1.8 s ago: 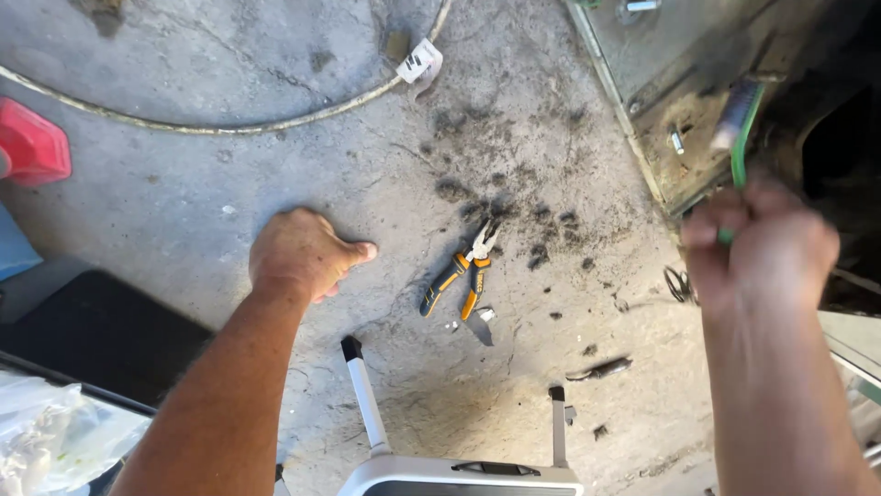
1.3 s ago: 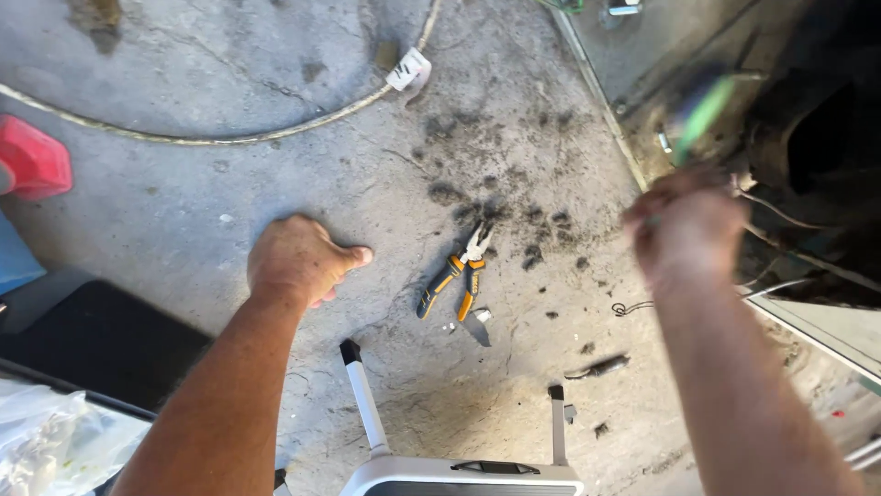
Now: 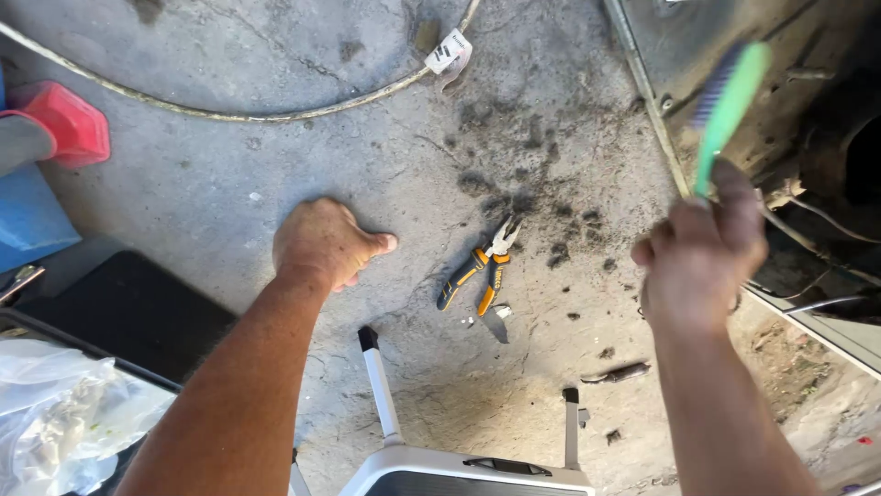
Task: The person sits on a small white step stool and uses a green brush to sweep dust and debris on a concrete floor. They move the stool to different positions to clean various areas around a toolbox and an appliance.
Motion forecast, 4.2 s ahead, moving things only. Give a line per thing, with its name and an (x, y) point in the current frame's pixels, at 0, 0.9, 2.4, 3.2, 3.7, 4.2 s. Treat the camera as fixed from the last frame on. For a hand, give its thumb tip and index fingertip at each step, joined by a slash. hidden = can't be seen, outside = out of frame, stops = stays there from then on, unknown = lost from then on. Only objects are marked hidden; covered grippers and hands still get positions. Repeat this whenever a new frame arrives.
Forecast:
green hand brush: (719, 127) (667, 233) outside (785, 13) outside outside
right hand: (683, 213)/(704, 167) (648, 295)/(669, 264) outside/(824, 0) outside (785, 45)/(765, 61) (875, 48)/(867, 57)

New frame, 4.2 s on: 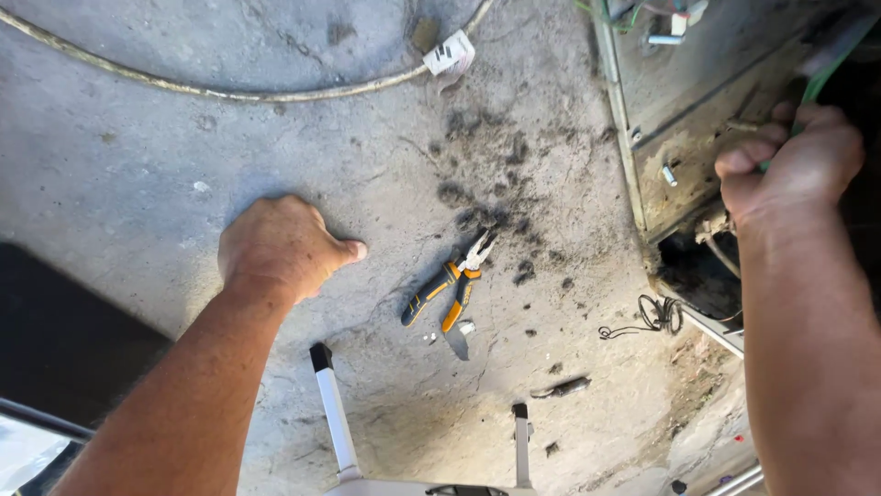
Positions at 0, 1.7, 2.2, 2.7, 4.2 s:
green hand brush: (815, 83) (834, 68) (791, 83) (800, 79) (782, 29)
left hand: (364, 246)/(325, 268) (359, 248)/(312, 262) (358, 247)/(309, 253) (356, 247)/(310, 260) (365, 248)/(326, 272)
right hand: (796, 116)/(790, 122) (800, 108)/(783, 103) (773, 113)/(781, 125) (805, 117)/(792, 108) (777, 63)/(756, 69)

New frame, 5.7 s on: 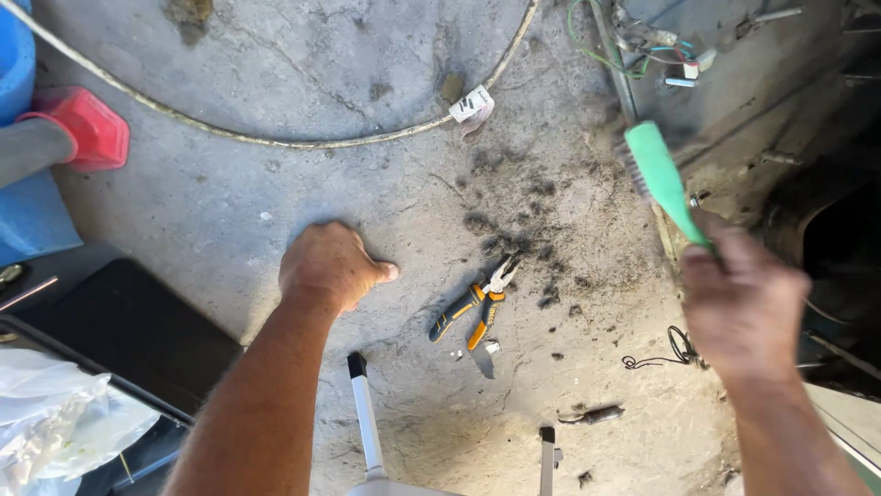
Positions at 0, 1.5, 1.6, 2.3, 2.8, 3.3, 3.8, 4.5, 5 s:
green hand brush: (668, 190) (752, 68) (833, 31) outside (675, 40) (609, 54) (669, 127) (544, 207) (558, 214)
right hand: (705, 241)/(700, 205) (749, 123)/(745, 84) (779, 77)/(785, 36) (748, 39)/(752, 26) (727, 26)/(702, 4) (661, 108)/(646, 103) (727, 209)/(702, 151) (591, 262)/(577, 229) (579, 283)/(572, 253)

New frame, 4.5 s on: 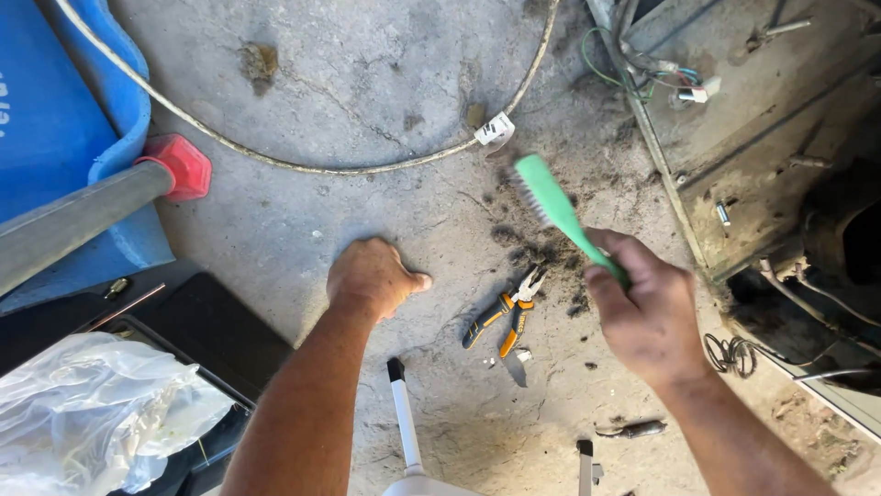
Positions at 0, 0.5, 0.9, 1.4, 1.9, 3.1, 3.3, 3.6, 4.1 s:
green hand brush: (562, 214) (575, 219) (584, 131) (579, 180) (590, 336) (574, 430) (569, 454) (564, 417) (565, 419)
orange and black pliers: (511, 306) (511, 306) (511, 306) (511, 306) (511, 306) (559, 421) (689, 470) outside outside
left hand: (425, 280)/(401, 295) (429, 280)/(402, 291) (432, 282)/(400, 299) (430, 290)/(400, 298) (428, 289)/(406, 294) (516, 420)/(518, 410) (619, 452)/(627, 437) (648, 480)/(636, 475) outside
right hand: (609, 263)/(594, 233) (598, 284)/(590, 255) (606, 191)/(603, 161) (593, 251)/(597, 224) (592, 381)/(583, 370) (563, 474)/(563, 475) (560, 480)/(558, 477) (545, 466)/(548, 464) (552, 460)/(553, 461)

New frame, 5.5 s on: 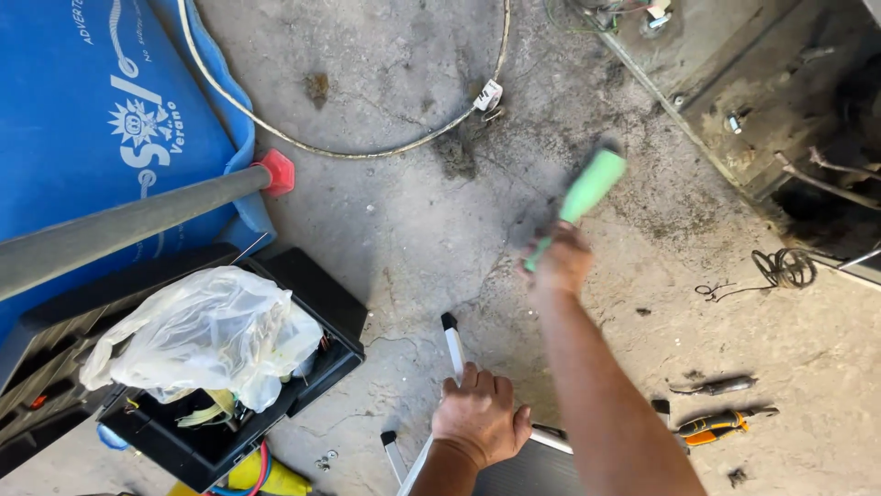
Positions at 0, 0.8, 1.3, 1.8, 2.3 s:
green hand brush: (581, 201) (567, 136) (611, 148) (599, 143) (579, 114)
right hand: (553, 229)/(535, 228) (549, 174)/(533, 171) (584, 193)/(568, 186) (579, 186)/(561, 182) (560, 153)/(535, 148)

